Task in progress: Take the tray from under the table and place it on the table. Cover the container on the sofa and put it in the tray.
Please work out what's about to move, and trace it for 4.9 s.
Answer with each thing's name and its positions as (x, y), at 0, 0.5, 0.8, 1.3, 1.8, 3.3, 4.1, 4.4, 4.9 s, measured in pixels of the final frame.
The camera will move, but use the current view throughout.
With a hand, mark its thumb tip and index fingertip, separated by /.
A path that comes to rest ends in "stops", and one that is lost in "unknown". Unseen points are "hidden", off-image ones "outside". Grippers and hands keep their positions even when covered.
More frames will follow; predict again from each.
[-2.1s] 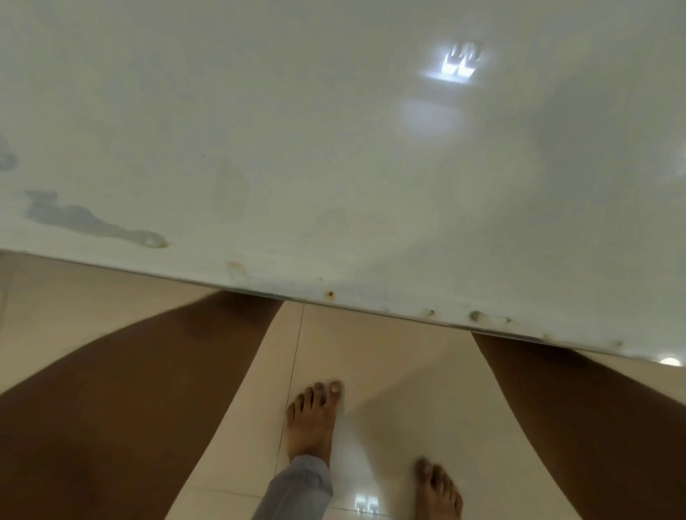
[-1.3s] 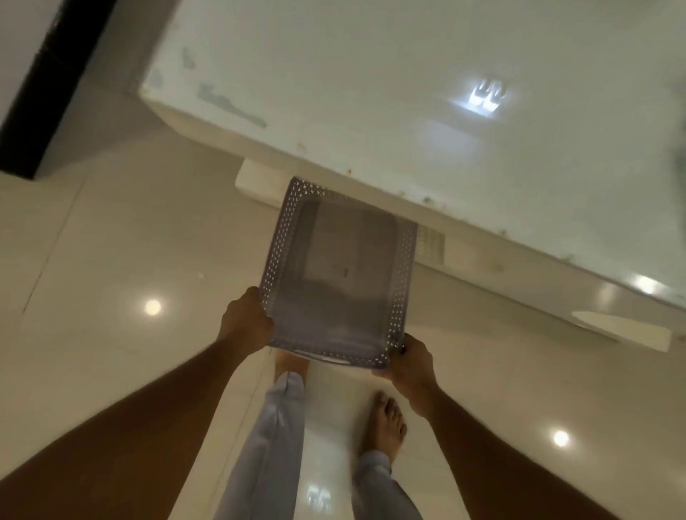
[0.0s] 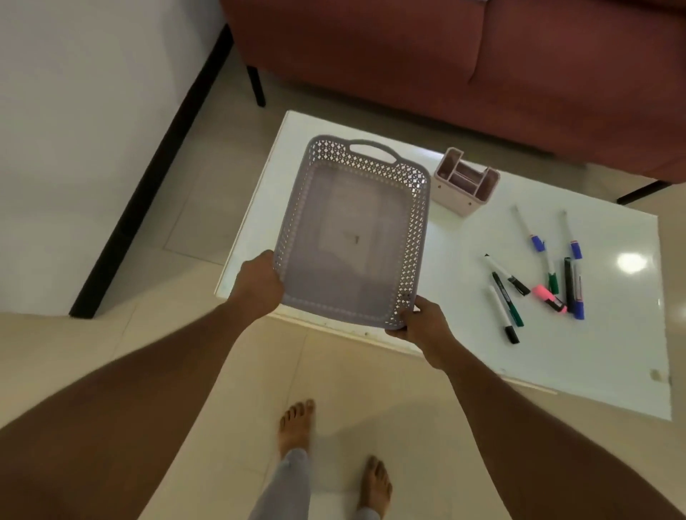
gray perforated plastic tray: (354, 234) (340, 218) (338, 215) (351, 212) stops
left hand: (270, 274)/(274, 270) (270, 245)/(274, 240) (278, 241)/(266, 235) (381, 408)/(363, 380) (179, 320)/(178, 283) outside outside outside outside
right hand: (398, 313)/(393, 301) (375, 279)/(374, 267) (374, 270)/(375, 268) (424, 419)/(429, 404) (369, 364)/(396, 350) outside outside outside outside

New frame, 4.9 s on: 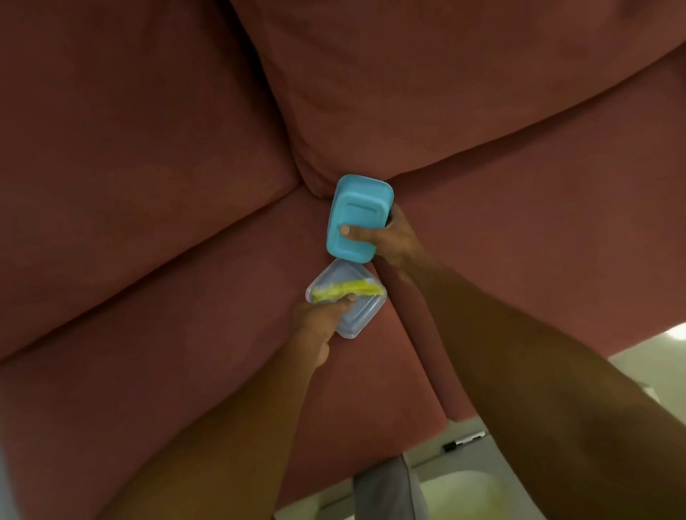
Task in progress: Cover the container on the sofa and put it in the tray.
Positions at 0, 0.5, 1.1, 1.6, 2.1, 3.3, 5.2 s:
clear square container with blue-gray lid: (346, 297) (296, 385) outside outside outside outside hidden
teal plastic container: (359, 218) (394, 325) (393, 377) (393, 409) (393, 409) (393, 409) (395, 385)
white rectangular lid: hidden (418, 261) (444, 452) (420, 481) (420, 481) (420, 481) (415, 434)
left hand: (357, 294)/(336, 299) (303, 412)/(286, 385) outside outside outside outside (403, 403)/(397, 365)
right hand: (341, 233)/(353, 207) (358, 414)/(400, 367) outside outside outside outside (406, 444)/(405, 446)

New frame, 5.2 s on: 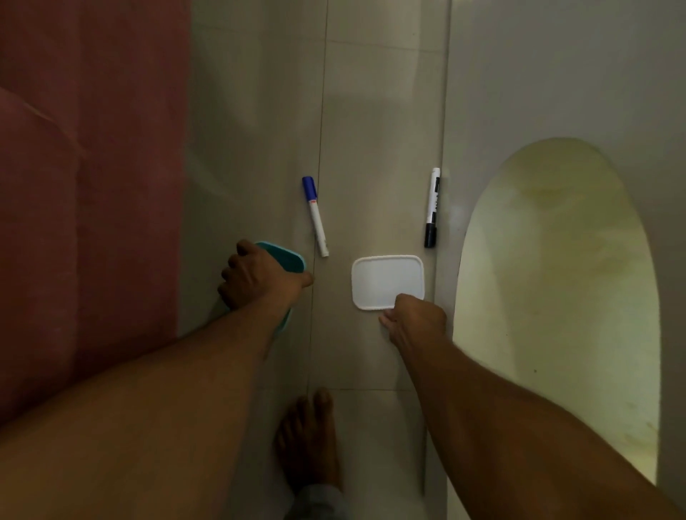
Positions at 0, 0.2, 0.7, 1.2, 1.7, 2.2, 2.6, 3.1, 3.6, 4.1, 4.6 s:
teal plastic container: (279, 273) (284, 277) (317, 311) (334, 324) (346, 409) hidden hidden hidden hidden hidden hidden
white rectangular lid: (388, 282) (370, 307) (363, 296) (369, 292) (401, 311) hidden hidden hidden hidden hidden hidden
left hand: (313, 277)/(245, 250) (319, 273)/(248, 252) (357, 304)/(295, 270) (377, 317)/(337, 287) (401, 373)/(339, 331) unknown
right hand: (391, 307)/(398, 309) (390, 304)/(398, 312) (367, 310)/(389, 313) (370, 314)/(373, 309) (436, 326)/(436, 293) unknown

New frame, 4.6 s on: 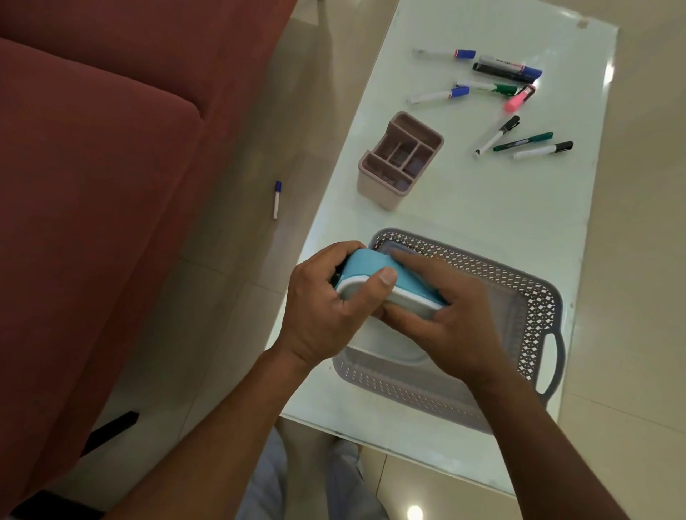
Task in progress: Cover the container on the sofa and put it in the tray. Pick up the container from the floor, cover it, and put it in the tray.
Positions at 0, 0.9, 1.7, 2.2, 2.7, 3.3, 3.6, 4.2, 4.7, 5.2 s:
white rectangular lid: (391, 316) (459, 315) (403, 351) (405, 351) (374, 338) hidden hidden hidden hidden hidden
white marker with blue cap: (277, 199) (277, 199) (277, 199) (277, 199) (277, 199) (277, 199) (277, 199) (278, 191) (279, 205) (340, 50)
white marker with black cap and label: (334, 211) (334, 211) (334, 211) (334, 211) (334, 211) (334, 211) (334, 211) (337, 204) (316, 209) (341, 58)
left hand: (383, 264)/(375, 253) (429, 266)/(418, 305) (387, 349)/(369, 295) (388, 336)/(376, 286) (304, 245)/(311, 223) (233, 162)/(243, 156) (250, 163)/(254, 164) (281, 189)/(276, 189) (281, 197)/(279, 199) (345, 26)/(341, 25)
right hand: (378, 300)/(393, 251) (496, 292)/(456, 309) (419, 337)/(417, 332) (415, 340)/(421, 330) (335, 224)/(334, 209) (255, 178)/(265, 179) (274, 175)/(287, 178) (319, 200)/(329, 205) (312, 197)/(314, 205) (338, 17)/(343, 42)

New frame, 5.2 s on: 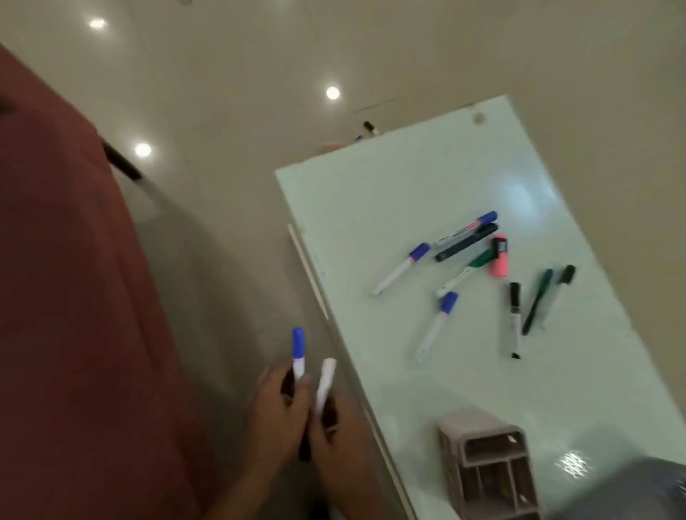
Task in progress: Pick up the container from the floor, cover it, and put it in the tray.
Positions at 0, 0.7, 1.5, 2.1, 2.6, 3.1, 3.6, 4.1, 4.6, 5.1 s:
white marker with blue cap: (299, 365) (432, 298) stops
white marker with black cap and label: (322, 395) (475, 327) hidden hidden hidden hidden hidden hidden hidden (467, 350)
white marker with blue tip: hidden (365, 160) (365, 160) (364, 154) (361, 162) (358, 150) (355, 147) (360, 137) (380, 91) (429, 196)
blue marker cap: hidden (358, 142) (358, 142) (358, 142) (354, 137) (357, 127) (353, 124) (356, 121) (388, 81) (443, 194)
left hand: (305, 374)/(305, 383) (411, 306)/(384, 281) (322, 24)/(312, 22) (355, 120)/(349, 118) (356, 138)/(355, 136) (357, 125)/(360, 126) (354, 121)/(359, 124) (358, 116)/(362, 119) (392, 75)/(390, 77) (445, 102)/(457, 115)
right hand: (307, 400)/(319, 392) (447, 325)/(467, 347) (354, 67)/(360, 74) (370, 143)/(375, 149) (363, 155)/(365, 158) (364, 144)/(366, 145) (362, 141)/(362, 140) (365, 132)/(366, 133) (381, 77)/(382, 79) (434, 169)/(444, 186)

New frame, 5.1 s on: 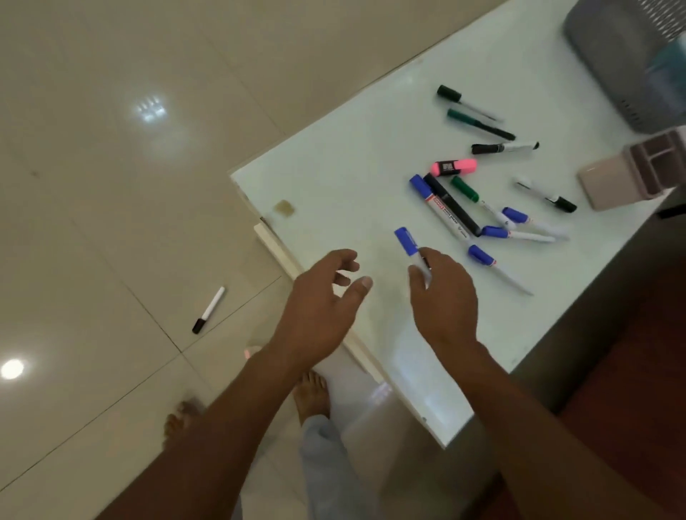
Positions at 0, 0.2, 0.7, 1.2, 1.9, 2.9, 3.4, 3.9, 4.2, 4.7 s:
white marker with blue tip: (417, 256) (456, 246) stops
blue marker cap: (405, 240) (441, 226) stops
white marker with black cap: (209, 310) (209, 310) (209, 310) (213, 305) (278, 284) (434, 222) stops
small container with pink lid: (252, 352) (252, 352) (252, 352) (252, 360) (300, 349) (273, 63) outside outside outside outside
left hand: (368, 276)/(359, 252) (360, 290)/(356, 269) (180, 355)/(183, 351) (200, 324)/(195, 323) (256, 329)/(271, 319) outside outside outside outside outside
right hand: (417, 264)/(424, 245) (420, 281)/(430, 259) (236, 365)/(247, 354) (247, 361)/(264, 349) (292, 358)/(286, 326) (263, 40)/(292, 77) outside outside outside outside

